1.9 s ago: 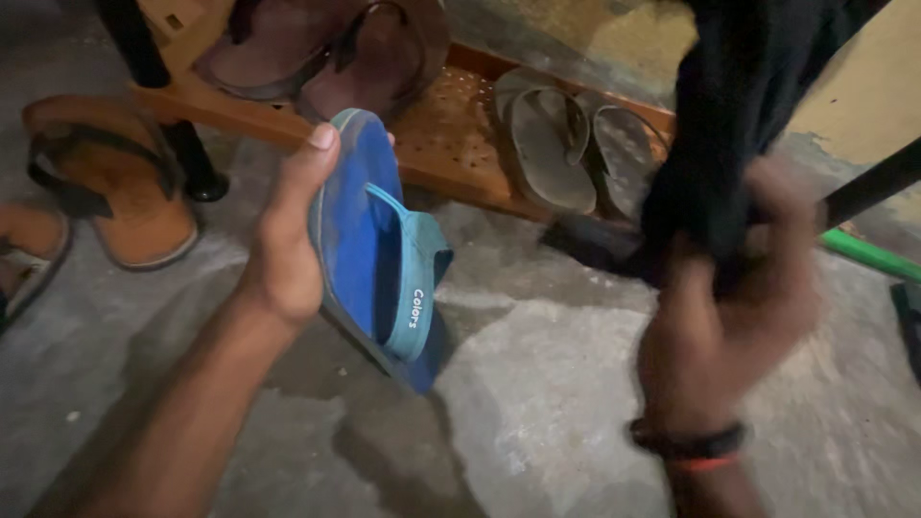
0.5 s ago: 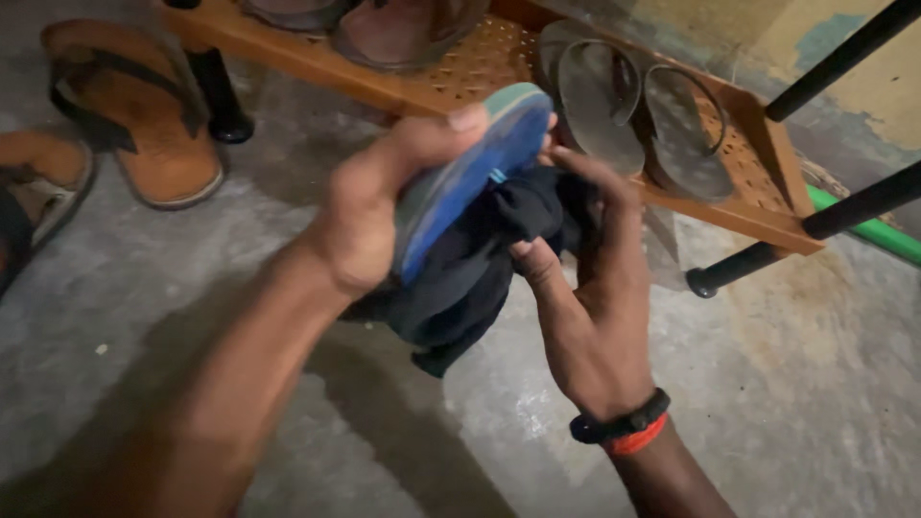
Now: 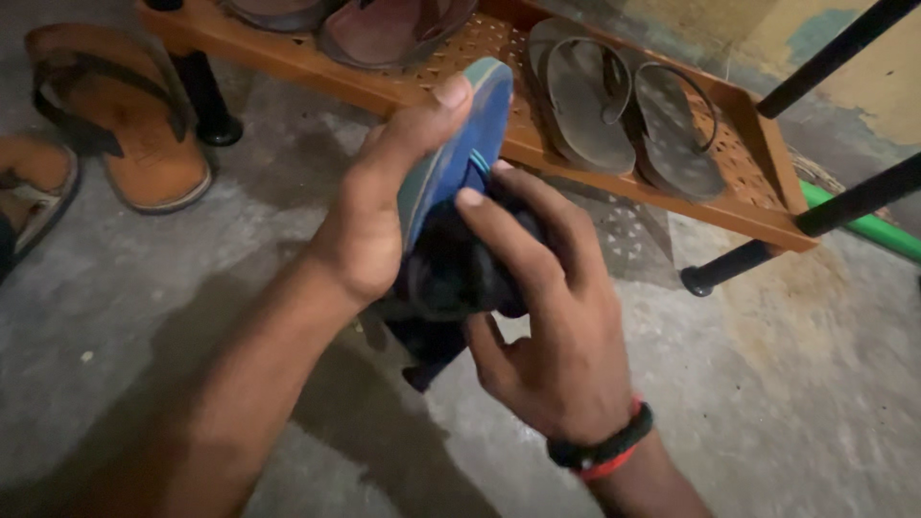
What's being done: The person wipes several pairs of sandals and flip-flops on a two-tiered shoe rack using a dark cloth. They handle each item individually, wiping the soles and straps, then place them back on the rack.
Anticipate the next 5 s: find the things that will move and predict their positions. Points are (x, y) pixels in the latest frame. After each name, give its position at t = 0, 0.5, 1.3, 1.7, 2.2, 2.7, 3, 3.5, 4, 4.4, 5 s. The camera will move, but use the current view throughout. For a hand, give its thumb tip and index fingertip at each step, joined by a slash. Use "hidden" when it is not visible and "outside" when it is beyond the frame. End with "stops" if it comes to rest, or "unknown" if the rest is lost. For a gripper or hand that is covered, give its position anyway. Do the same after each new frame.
dark cloth: (458, 281) (392, 319) (420, 356) (589, 207) (516, 228) (501, 318) (466, 346) (456, 318) (434, 289) (484, 347) (746, 70)
bright blue flip-flop with teal Colors strap: (453, 180) (403, 181) (389, 196) (414, 202) (432, 219) (379, 210) (379, 198) (377, 195) (360, 190) (383, 228) outside
left hand: (441, 90)/(495, 130) (362, 61)/(416, 81) (320, 67)/(415, 79) (362, 69)/(451, 91) (391, 111)/(471, 132) (281, 57)/(382, 84) (281, 56)/(369, 86) (286, 60)/(358, 93) (275, 65)/(339, 90) (351, 163)/(360, 170) unknown
right hand: (467, 300)/(473, 191) (436, 350)/(385, 286) (439, 358)/(421, 345) (610, 243)/(659, 157) (537, 243)/(520, 232) (545, 305)/(538, 256) (520, 347)/(473, 321) (517, 317)/(485, 276) (536, 333)/(520, 308) (499, 312)/(525, 333) outside

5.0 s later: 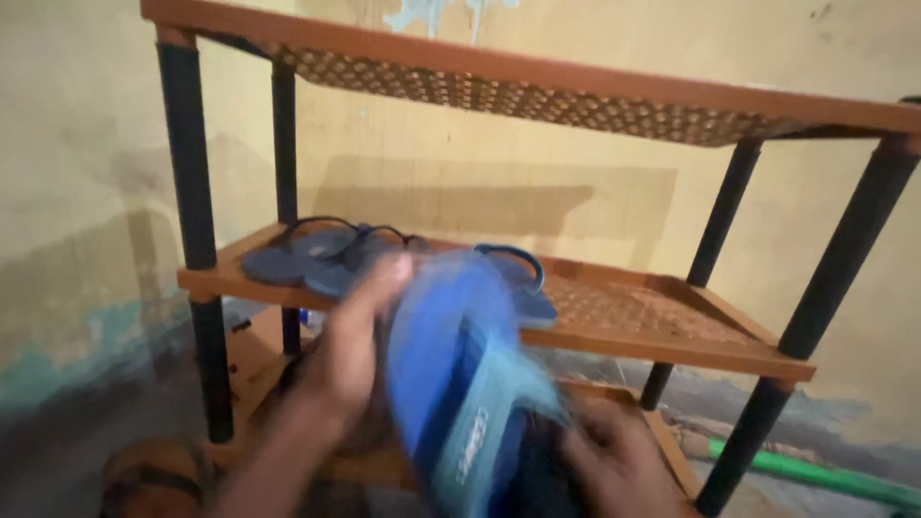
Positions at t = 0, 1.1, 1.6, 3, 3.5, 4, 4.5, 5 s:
dark cloth: (547, 468) (527, 362) (591, 368) (606, 377) (604, 360) (597, 381) outside outside
bright blue flip-flop with teal Colors strap: (463, 386) (486, 284) (483, 285) (509, 304) (529, 300) stops
blue flip-flop with teal strap: (518, 288) hidden (549, 285) (604, 301) stops
left hand: (396, 267)/(430, 268) (473, 291)/(454, 258) (458, 266)/(461, 242) (483, 292)/(488, 271) (507, 275)/(506, 271) (488, 348)/(472, 304) outside outside
right hand: (556, 427)/(540, 412) (555, 278)/(567, 303) (607, 283)/(614, 300) (678, 328)/(656, 337) (594, 295)/(601, 286) (642, 302)/(645, 302) outside outside

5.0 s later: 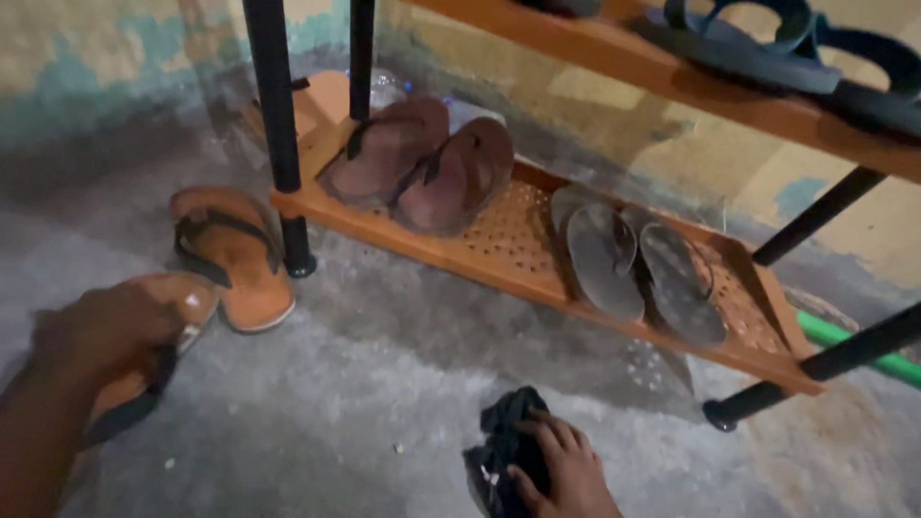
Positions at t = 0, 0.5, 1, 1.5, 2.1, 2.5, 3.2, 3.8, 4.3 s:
dark cloth: (509, 449) (539, 475) (495, 477) (530, 450) (511, 451) (513, 456) (514, 465) (573, 405) (480, 454)
orange sandal with black strap: (144, 345) (417, 334) (441, 345) (446, 343) (482, 334) (484, 344) (459, 368) (431, 342) (415, 350)
left hand: (180, 331)/(179, 314) (395, 320)/(401, 305) (435, 323)/(436, 307) (443, 332)/(446, 316) (526, 388)/(516, 354) (472, 286)/(484, 255) (391, 321)/(417, 248) (423, 292)/(420, 241) (378, 260)/(410, 243)
right hand: (514, 476)/(521, 418) (560, 455)/(557, 428) (553, 496)/(511, 463) (566, 468)/(547, 434) (501, 455)/(511, 406) (493, 432)/(496, 428) (505, 436)/(499, 432) (605, 379)/(593, 360) (502, 471)/(475, 445)

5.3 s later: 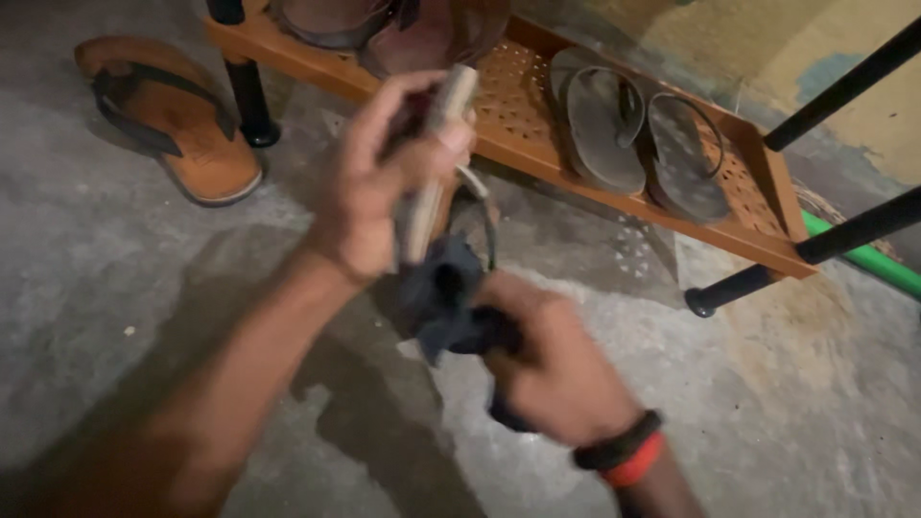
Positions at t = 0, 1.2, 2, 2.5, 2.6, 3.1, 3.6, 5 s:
dark cloth: (453, 302) (554, 263) (582, 267) (529, 341) (592, 248) (567, 298) (479, 324) (421, 308)
orange sandal with black strap: (443, 194) (463, 230) (400, 219) (398, 223) (399, 223) (400, 224) (400, 220) (396, 218)
left hand: (457, 132)/(481, 81) (455, 161)/(542, 162) (314, 110)/(384, 102) (316, 112)/(385, 103) (317, 114)/(385, 105) (326, 115)/(386, 106) (325, 116)/(388, 106) (331, 117)/(395, 115)
right hand: (503, 355)/(468, 308) (569, 305)/(551, 255) (626, 303)/(598, 245) (590, 322)/(561, 293) (641, 290)/(627, 236) (636, 294)/(607, 254) (528, 352)/(504, 301) (501, 370)/(448, 306)

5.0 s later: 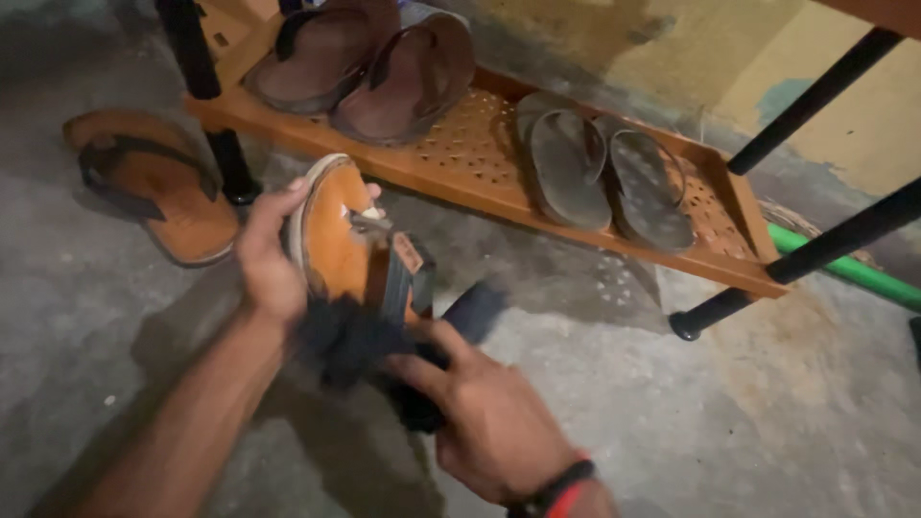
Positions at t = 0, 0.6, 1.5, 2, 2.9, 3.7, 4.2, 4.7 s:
dark cloth: (389, 353) (434, 341) (564, 245) (646, 184) outside outside outside outside
orange sandal with black strap: (360, 266) (356, 272) (409, 260) (561, 107) outside outside outside outside
left hand: (287, 180)/(353, 169) (286, 190)/(362, 165) (348, 237)/(435, 213) outside outside outside outside outside
right hand: (471, 408)/(414, 349) (452, 406)/(436, 334) (494, 326)/(490, 315) (682, 176)/(654, 194) outside outside outside outside

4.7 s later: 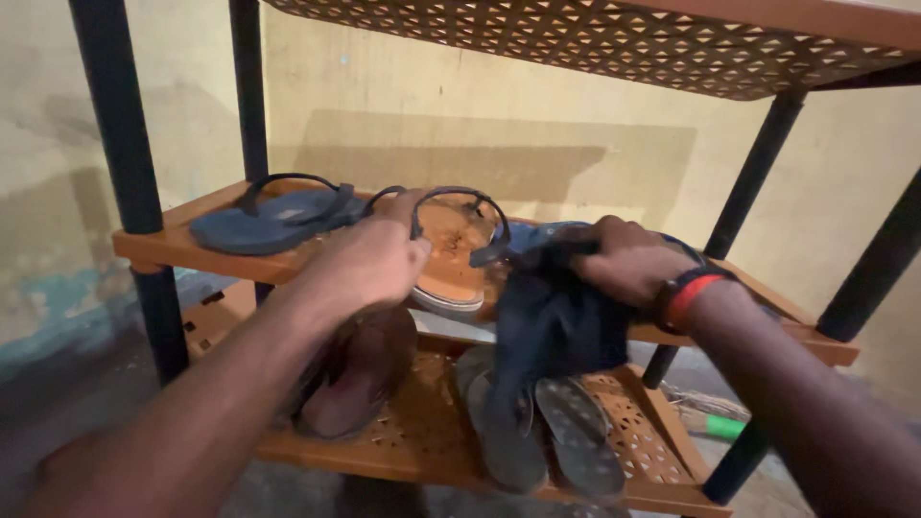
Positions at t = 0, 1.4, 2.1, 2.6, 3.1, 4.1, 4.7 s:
dark cloth: (561, 317) hidden outside outside outside outside outside
bright blue flip-flop with teal Colors strap: (530, 237) (626, 254) (626, 254) (626, 254) (626, 254) hidden hidden
blue flip-flop with teal strap: (669, 252) (692, 258) (692, 258) (692, 258) (692, 258) hidden hidden
orange sandal with black strap: (453, 252) (507, 245) (507, 245) (507, 245) hidden hidden hidden
orange sandal with black strap: (63, 500) (63, 500) outside outside outside outside outside
left hand: (415, 244)/(406, 193) outside/(57, 507) outside outside (373, 516)/(347, 464) outside/(414, 468) outside/(354, 470)
right hand: (567, 260)/(580, 250) outside outside outside outside outside outside

